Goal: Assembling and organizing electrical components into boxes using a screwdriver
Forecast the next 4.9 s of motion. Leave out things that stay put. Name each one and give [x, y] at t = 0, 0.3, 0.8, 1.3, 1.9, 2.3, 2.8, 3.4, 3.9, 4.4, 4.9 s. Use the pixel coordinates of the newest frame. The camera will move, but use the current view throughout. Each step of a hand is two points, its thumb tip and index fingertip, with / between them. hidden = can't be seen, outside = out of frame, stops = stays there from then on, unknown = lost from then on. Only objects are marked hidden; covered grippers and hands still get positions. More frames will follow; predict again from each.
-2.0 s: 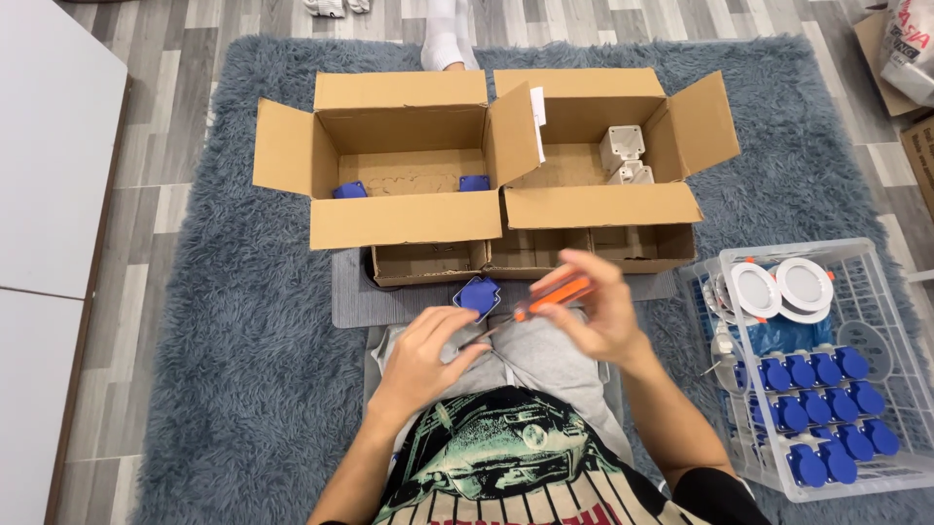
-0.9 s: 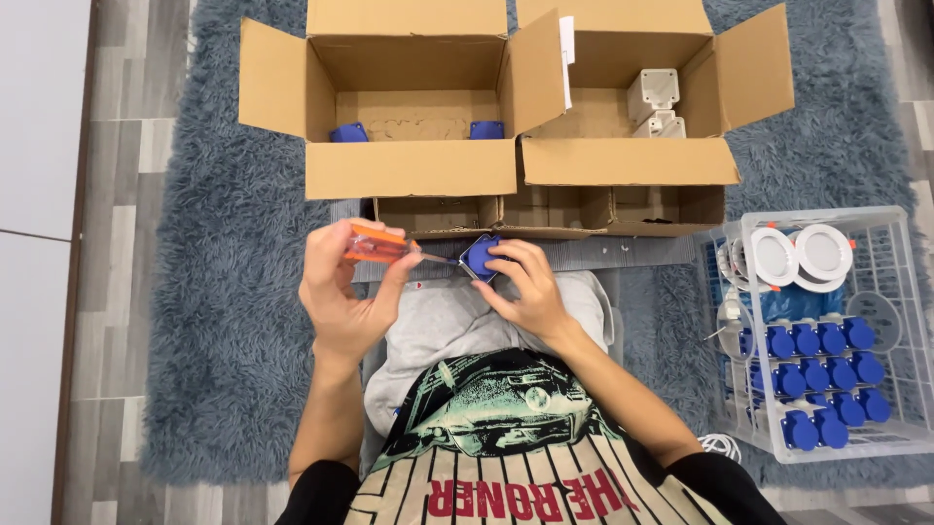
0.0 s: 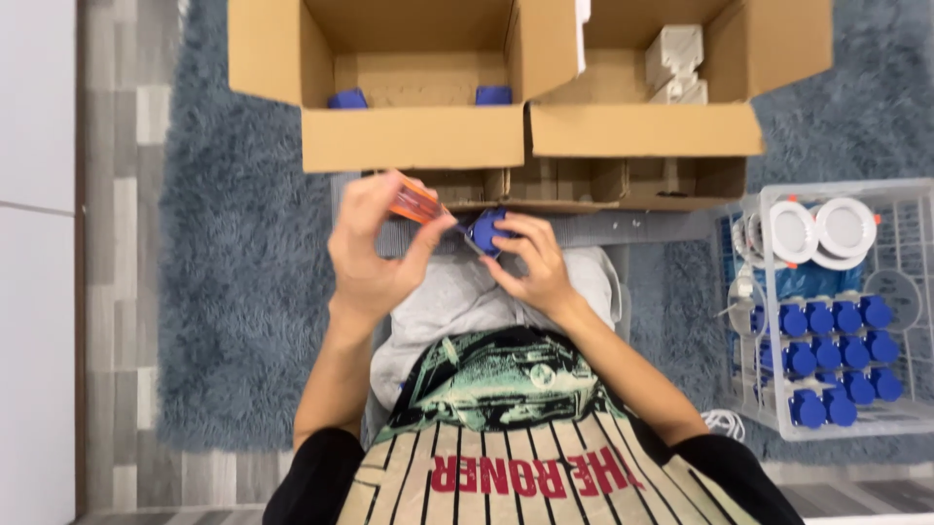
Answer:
orange-handled screwdriver: [429, 210] [450, 212] [453, 210] [458, 213] [456, 215] [455, 211] [453, 213] [452, 211] [455, 215] [453, 209] [460, 216]
left hand: [449, 218]/[395, 172] [476, 225]/[446, 172] [465, 213]/[460, 164] [458, 211]/[473, 167] [472, 228]/[469, 171] [473, 223]/[469, 171] [441, 208]/[467, 167] [459, 217]/[463, 167] [437, 217]/[458, 173] [457, 213]/[455, 163] [441, 213]/[465, 171]

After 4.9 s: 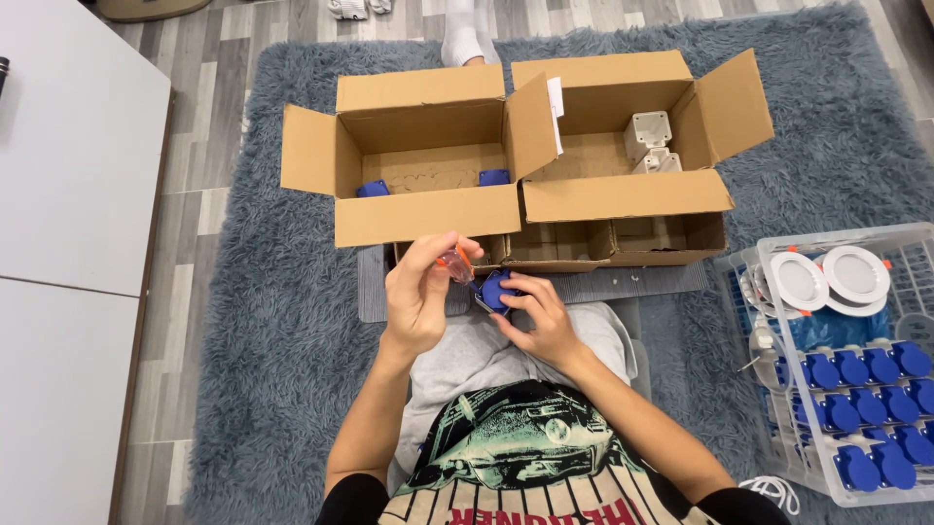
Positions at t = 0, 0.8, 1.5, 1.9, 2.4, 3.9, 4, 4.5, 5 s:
orange-handled screwdriver: [460, 267] [461, 267] [417, 272] [397, 250] [415, 250] [394, 307] [397, 307] [398, 302] [391, 306]
small metal screw: hidden hidden hidden hidden hidden [505, 316] [503, 315] [502, 320] [481, 322]
left hand: [445, 265]/[461, 231] [475, 280]/[460, 233] [432, 276]/[426, 246] [410, 257]/[369, 223] [427, 256]/[400, 221] [400, 308]/[295, 282] [401, 307]/[296, 281] [407, 299]/[307, 272] [401, 310]/[313, 270]
right hand: [494, 311]/[501, 296] [495, 310]/[501, 297] [497, 308]/[503, 295] [497, 308]/[503, 294] [497, 308]/[503, 294] [507, 325]/[505, 311] [506, 326]/[504, 314] [498, 328]/[504, 319] [508, 324]/[498, 294]

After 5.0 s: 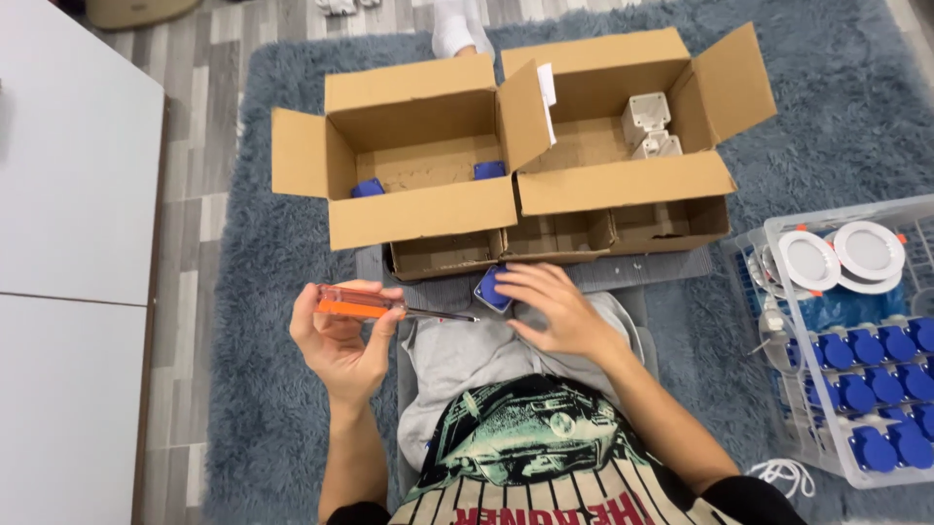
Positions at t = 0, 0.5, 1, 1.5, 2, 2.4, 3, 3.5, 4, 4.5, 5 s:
orange-handled screwdriver: [385, 308] [407, 296] [440, 280] [461, 288] stops
left hand: [396, 311]/[304, 277] [423, 302]/[348, 268] [463, 288]/[420, 249] [448, 290]/[464, 267] [461, 300]/[469, 265] [464, 306]/[472, 267] [475, 303]/[466, 265] [457, 297]/[469, 261] [454, 300]/[472, 266] [465, 303]/[465, 262] [474, 300]/[463, 260]
right hand: [508, 318]/[496, 289] [500, 302]/[495, 284] stops

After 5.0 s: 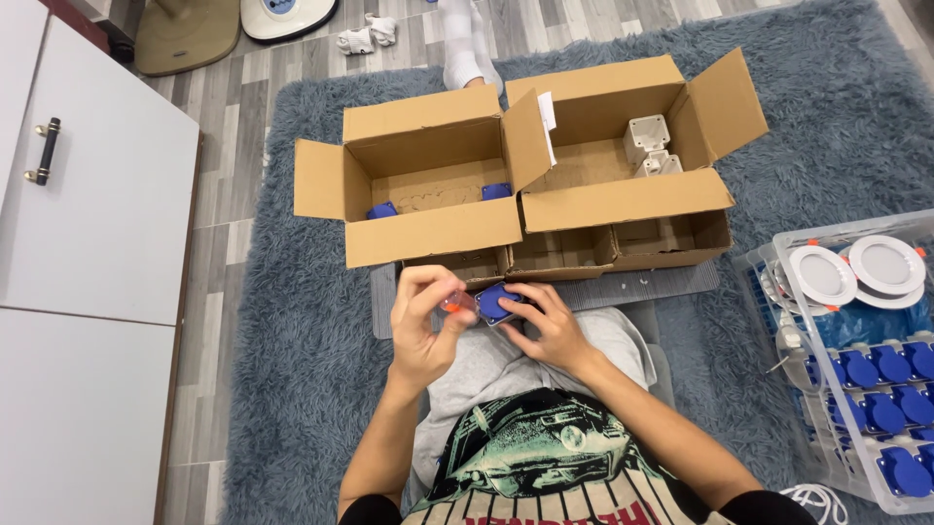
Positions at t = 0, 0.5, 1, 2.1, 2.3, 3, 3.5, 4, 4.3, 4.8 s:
orange-handled screwdriver: [458, 303] [459, 301] [460, 306] [463, 306] [460, 307] [464, 305] [471, 323] [517, 411] [508, 407] [459, 419]
blue socket on white box: [496, 303] [497, 302] [495, 303] [497, 304] [496, 304] [499, 302] [501, 299] [503, 303] [512, 303] [514, 343]
left hand: [471, 313]/[460, 275] [449, 307]/[457, 273] [449, 312]/[460, 279] [448, 309]/[459, 277] [478, 316]/[454, 276] [450, 301]/[467, 278] [493, 330]/[478, 288] [515, 421]/[531, 411] [515, 460]/[523, 419] [479, 348]/[497, 324]
right hand: [502, 321]/[497, 300] [502, 319]/[498, 299] [503, 321]/[497, 300] [503, 320]/[498, 300] [502, 319]/[497, 300] [502, 317]/[497, 298] [502, 316]/[500, 297] [507, 325]/[509, 300] [510, 329]/[516, 285] [524, 372]/[520, 322]

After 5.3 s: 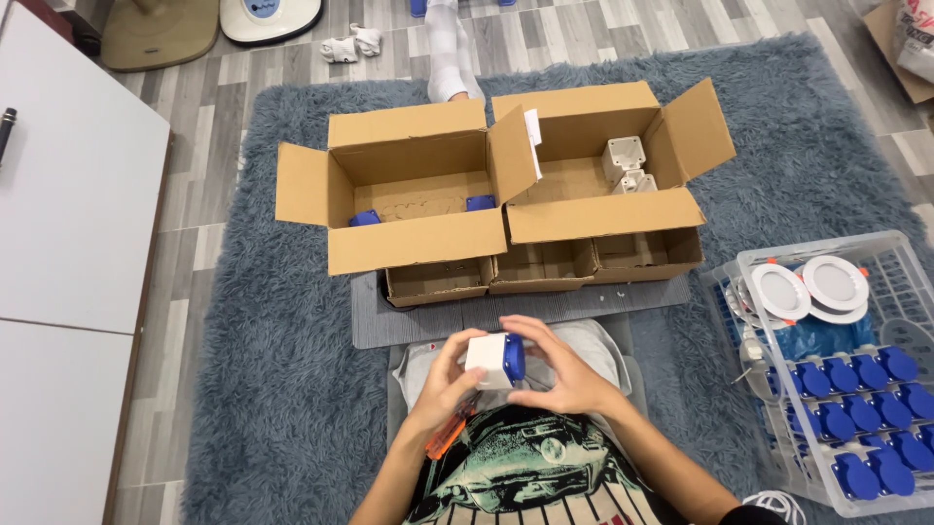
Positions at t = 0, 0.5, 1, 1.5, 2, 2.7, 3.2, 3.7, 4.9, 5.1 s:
blue socket on white box: [495, 360] [504, 360] [507, 363] [506, 368] [510, 355] [510, 362] [509, 364] [514, 363] outside outside
left hand: [485, 376]/[486, 335] [488, 372]/[495, 337] [502, 400]/[495, 342] [493, 378]/[496, 340] [499, 383]/[496, 330] [507, 399]/[502, 338] [503, 393]/[499, 344] [504, 384]/[503, 337] [526, 392]/[532, 362] [522, 392]/[529, 363]
right hand: [509, 402]/[504, 324] [519, 386]/[507, 341] [518, 375]/[509, 331] [526, 395]/[507, 341] [522, 386]/[515, 327] [525, 380]/[515, 330] [524, 402]/[516, 329] [530, 394]/[517, 346] outside [931, 485]/outside

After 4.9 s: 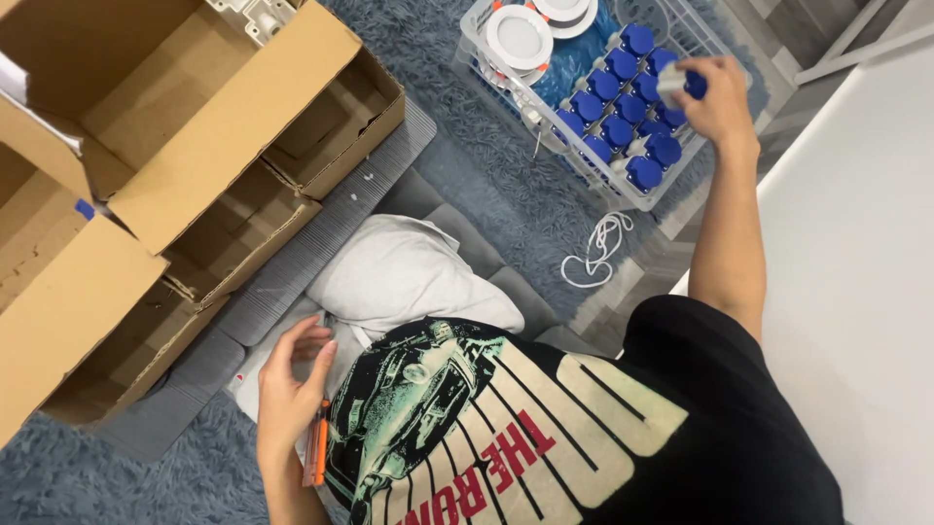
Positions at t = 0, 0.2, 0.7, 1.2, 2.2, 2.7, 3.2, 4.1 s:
blue socket on white box: [682, 85] [671, 111] [647, 150] stops
blue socket cover with black back: outside outside outside outside outside [191, 423] [230, 356] [203, 371]
thin black gasket: hidden hidden hidden hidden hidden hidden [230, 207] [219, 402]
left hand: [336, 349]/[319, 317] [336, 349]/[320, 317] [105, 407]/[52, 371] [41, 321]/[13, 369] outside [220, 439]/[195, 423] [255, 370]/[239, 357] [227, 422]/[211, 418]
right hand: [674, 94]/[678, 64] [670, 109]/[671, 94] [623, 67]/[641, 64] [572, 60]/[583, 39] [192, 213]/[274, 174] [247, 210]/[284, 168] [253, 191]/[206, 194] [239, 383]/[211, 380]

